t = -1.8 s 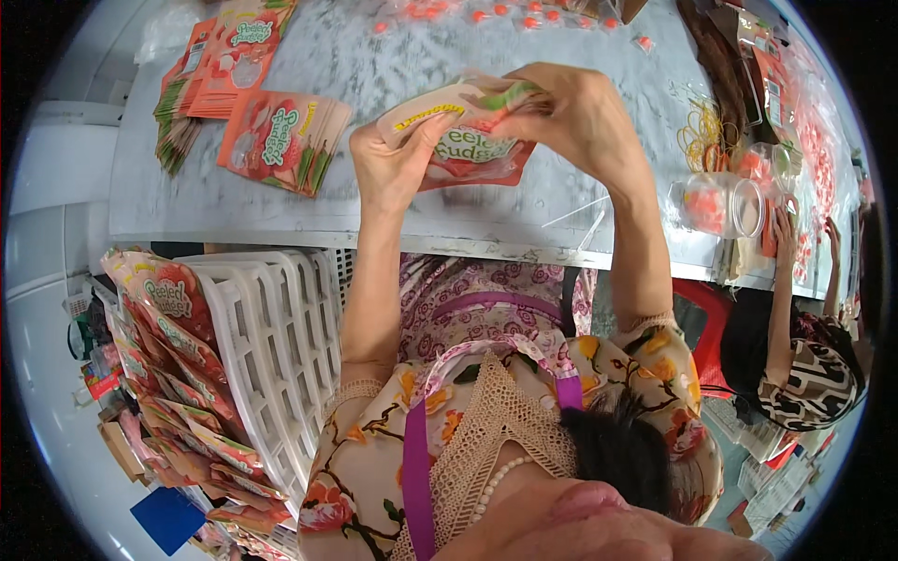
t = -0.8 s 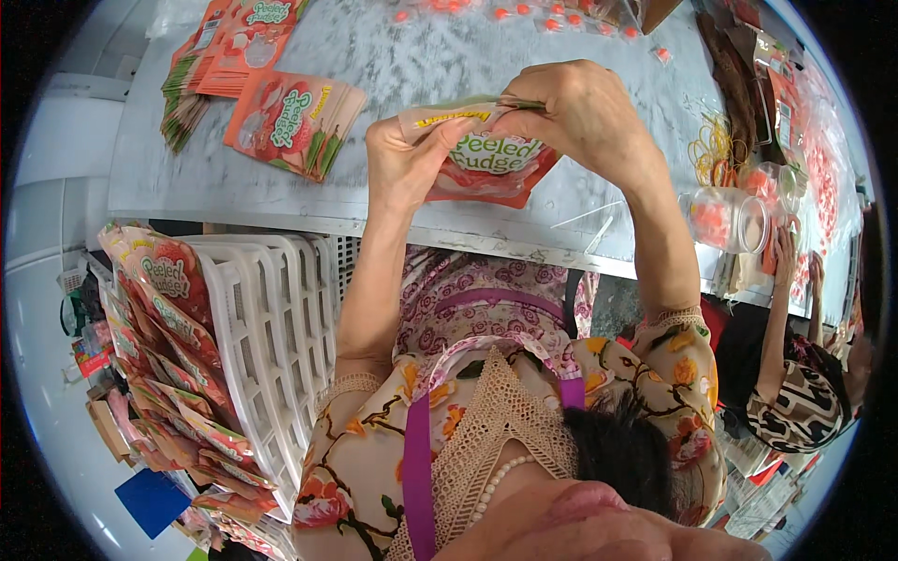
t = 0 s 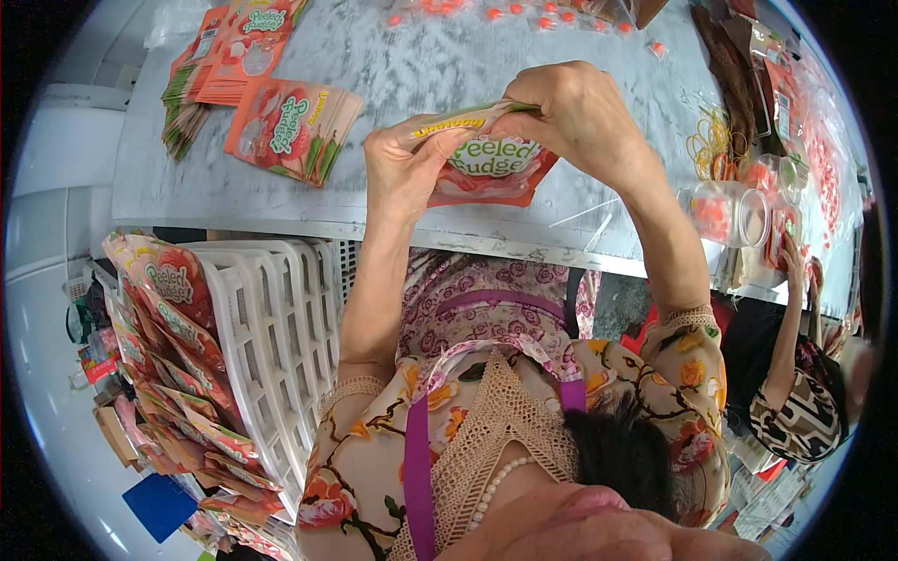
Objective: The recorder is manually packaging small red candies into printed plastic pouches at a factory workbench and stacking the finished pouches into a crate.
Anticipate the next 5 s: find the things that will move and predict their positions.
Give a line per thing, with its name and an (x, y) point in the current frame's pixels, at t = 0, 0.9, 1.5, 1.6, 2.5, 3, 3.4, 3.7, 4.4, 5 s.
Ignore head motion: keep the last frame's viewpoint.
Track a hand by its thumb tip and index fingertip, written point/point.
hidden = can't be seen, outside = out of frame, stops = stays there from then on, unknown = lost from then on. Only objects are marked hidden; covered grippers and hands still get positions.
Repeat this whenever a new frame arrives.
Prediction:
red Peeled Fudge pouch: (487, 157) (470, 159) (425, 162) (418, 205) (163, 203) (100, 268) (124, 274) (171, 270) stops
left hand: (462, 132)/(466, 119) (471, 135)/(470, 125) (432, 125)/(441, 118) (454, 124)/(465, 108) (187, 273)/(147, 250) (181, 289)/(167, 246) (138, 342)/(136, 335) (138, 331)/(134, 304) (313, 185)/(314, 170) (491, 158)/(494, 111)
right hand: (501, 126)/(522, 110) (498, 132)/(521, 117) (476, 121)/(496, 96) (486, 110)/(512, 94) outside (144, 112)/(157, 86) (102, 209)/(115, 187) (201, 201)/(207, 177) outside (479, 15)/(484, 5)

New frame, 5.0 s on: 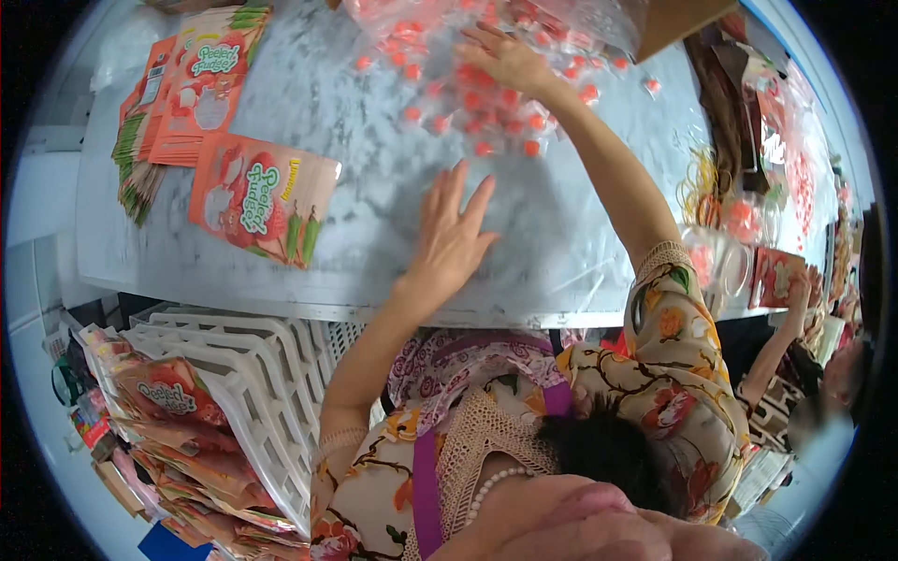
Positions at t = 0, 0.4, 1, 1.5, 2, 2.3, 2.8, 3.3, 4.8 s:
bunch of wrapped red candies: hidden (531, 162) (559, 230) (550, 232) (603, 257) stops
left hand: (484, 225)/(489, 178) (461, 143)/(473, 106) (521, 274)/(534, 221) (520, 257)/(524, 217) (526, 262)/(542, 236) (513, 247)/(526, 229) (465, 184)/(477, 163) (484, 187)/(494, 162) (499, 154)/(505, 120)
right hand: (465, 52)/(468, 36) (557, 144)/(553, 120) (629, 208)/(622, 187) (537, 219)/(531, 194) (610, 229)/(601, 219) (665, 215)/(644, 197) (589, 209)/(577, 189) (566, 161)/(543, 138) (560, 152)/(540, 129)

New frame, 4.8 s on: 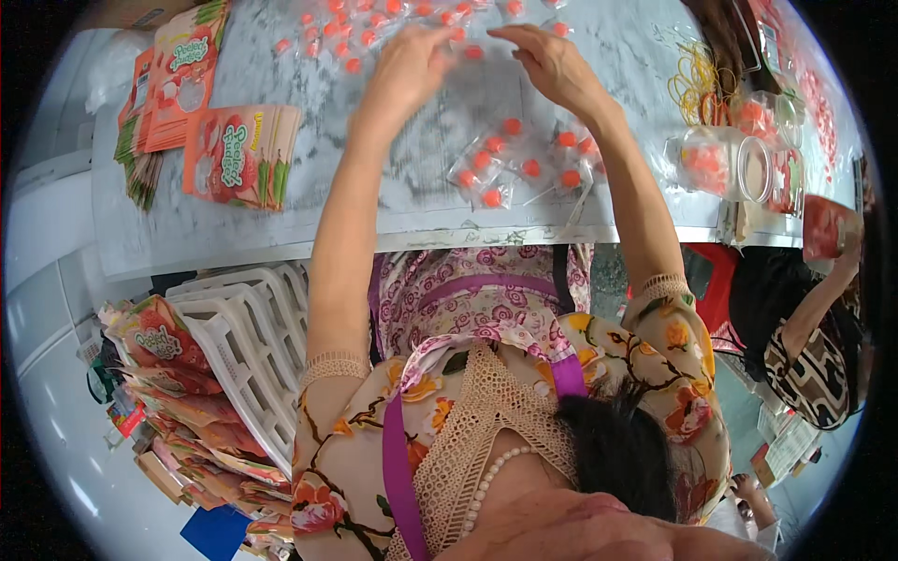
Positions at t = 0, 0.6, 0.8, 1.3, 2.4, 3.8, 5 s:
red Peeled Fudge pouch: (232, 154) (232, 154) (232, 154) (232, 154) (269, 138) (297, 139) (372, 128)
bunch of wrapped red candies: (494, 163) (494, 163) (494, 163) (474, 144) (469, 143) (472, 155) (486, 80)
left hand: (455, 67)/(456, 35) (426, 38)/(444, 19) (432, 51)/(452, 36) (413, 115)/(424, 88) (295, 180)/(291, 180) (270, 156)/(271, 133) (427, 90)/(428, 83)
right hand: (523, 56)/(493, 35) (575, 32)/(561, 13) (550, 61)/(535, 46) (485, 85)/(464, 77) (335, 168)/(296, 163) (429, 182)/(424, 132) (475, 44)/(471, 41)

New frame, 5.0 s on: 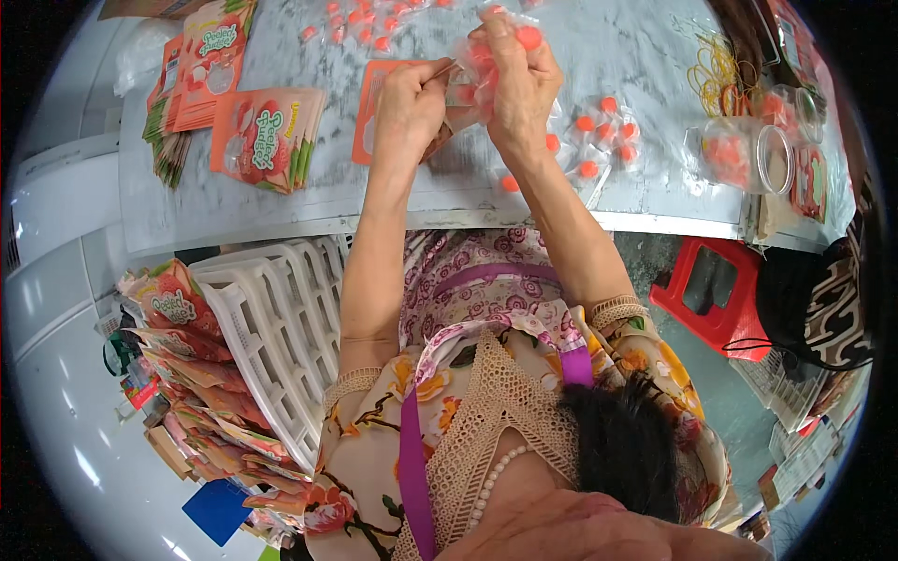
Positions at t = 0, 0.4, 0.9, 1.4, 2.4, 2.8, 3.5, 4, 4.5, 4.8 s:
red Peeled Fudge pouch: (393, 112) (397, 115) (391, 105) (411, 58) (435, 71) (479, 70) (540, 66) (510, 92) (477, 26) (498, 62)
bunch of wrapped red candies: (606, 136) (606, 136) (606, 136) (606, 136) (588, 128) (643, 107) (581, 48) hidden hidden hidden
bunch of wrapped red candies: (494, 59) (472, 83) hidden hidden hidden hidden hidden hidden hidden hidden
left hand: (444, 74)/(446, 68) (438, 77)/(448, 58) (433, 65)/(448, 46) (393, 24)/(393, 3) (407, 49)/(416, 20) (449, 40)/(459, 15) (502, 44)/(527, 14) (498, 22)/(517, 5) (437, 11)/outside (421, 36)/(429, 24)
right hand: (485, 27)/(482, 25) (485, 42)/(495, 16) (455, 75)/(448, 30) (491, 175)/(513, 112) (559, 141)/(563, 117) (631, 76)/(639, 61) (614, 11)/(598, 2) outside (522, 81)/(541, 45) (560, 57)/(562, 46)

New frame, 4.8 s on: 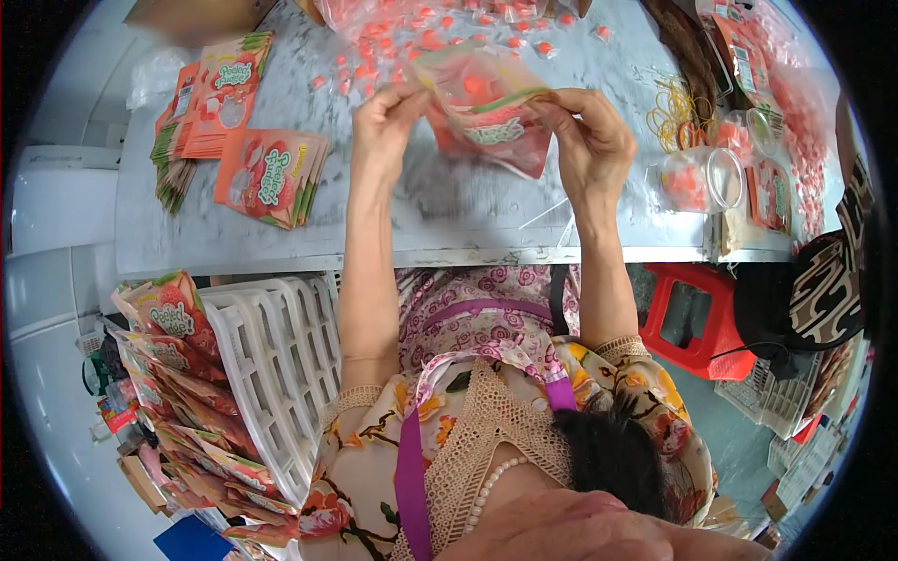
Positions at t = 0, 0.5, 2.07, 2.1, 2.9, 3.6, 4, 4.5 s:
red Peeled Fudge pouch: (484, 115) (462, 112) (430, 178) (419, 179) (243, 392) (231, 517) hidden hidden
left hand: (421, 91)/(428, 81) (411, 103)/(412, 105) (405, 153)/(406, 147) (399, 156)/(401, 150) (183, 430)/(180, 415) (199, 506)/(196, 501) (243, 531)/(232, 527) (275, 461)/(276, 446)
right hand: (534, 109)/(535, 100) (505, 98)/(505, 93) (441, 151)/(463, 127) (445, 152)/(464, 128) (311, 330)/(290, 285) (420, 195)/(408, 185) (409, 117)/(401, 104) (333, 167)/(306, 161)

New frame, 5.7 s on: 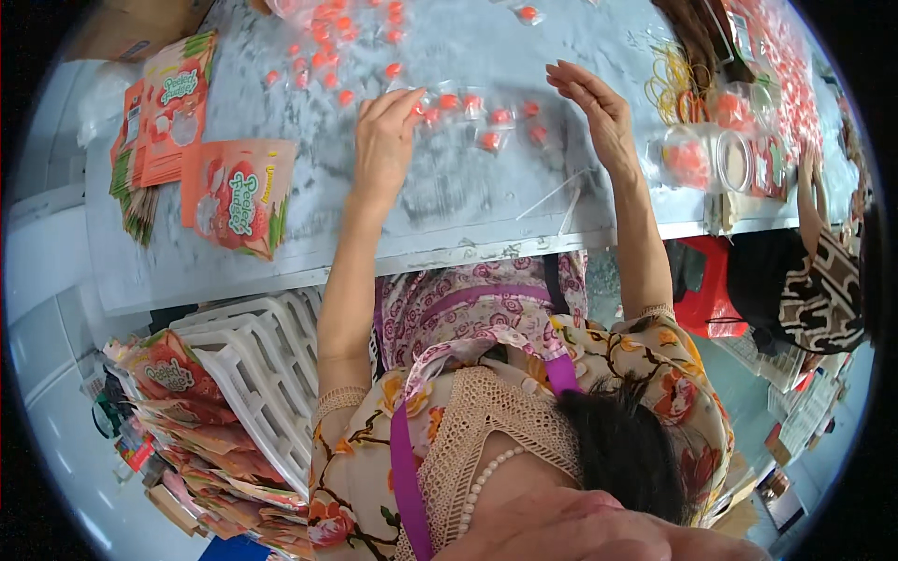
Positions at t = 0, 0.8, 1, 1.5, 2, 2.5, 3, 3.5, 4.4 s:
bunch of wrapped red candies: (508, 123) (535, 150) (531, 157) stops
bunch of wrapped red candies: hidden (404, 107) (399, 108) (403, 108) (413, 108) (421, 116) (479, 167) stops
bunch of wrapped red candies: hidden hidden hidden hidden hidden hidden (316, 49) (349, 95) (376, 89)
left hand: (419, 118)/(423, 91) (477, 137)/(478, 107) (456, 123)/(459, 109) (353, 100)/(353, 78) (388, 89)/(394, 68) (430, 106)/(418, 85) (340, 54)/(324, 40) (315, 81)/(315, 70) (384, 89)/(382, 71)
right hand: (573, 83)/(557, 63) (568, 140)/(553, 108) (572, 138)/(560, 108) (574, 126)/(564, 99) (573, 124)/(565, 101) (572, 121)/(564, 100) (576, 124)/(567, 106) stops

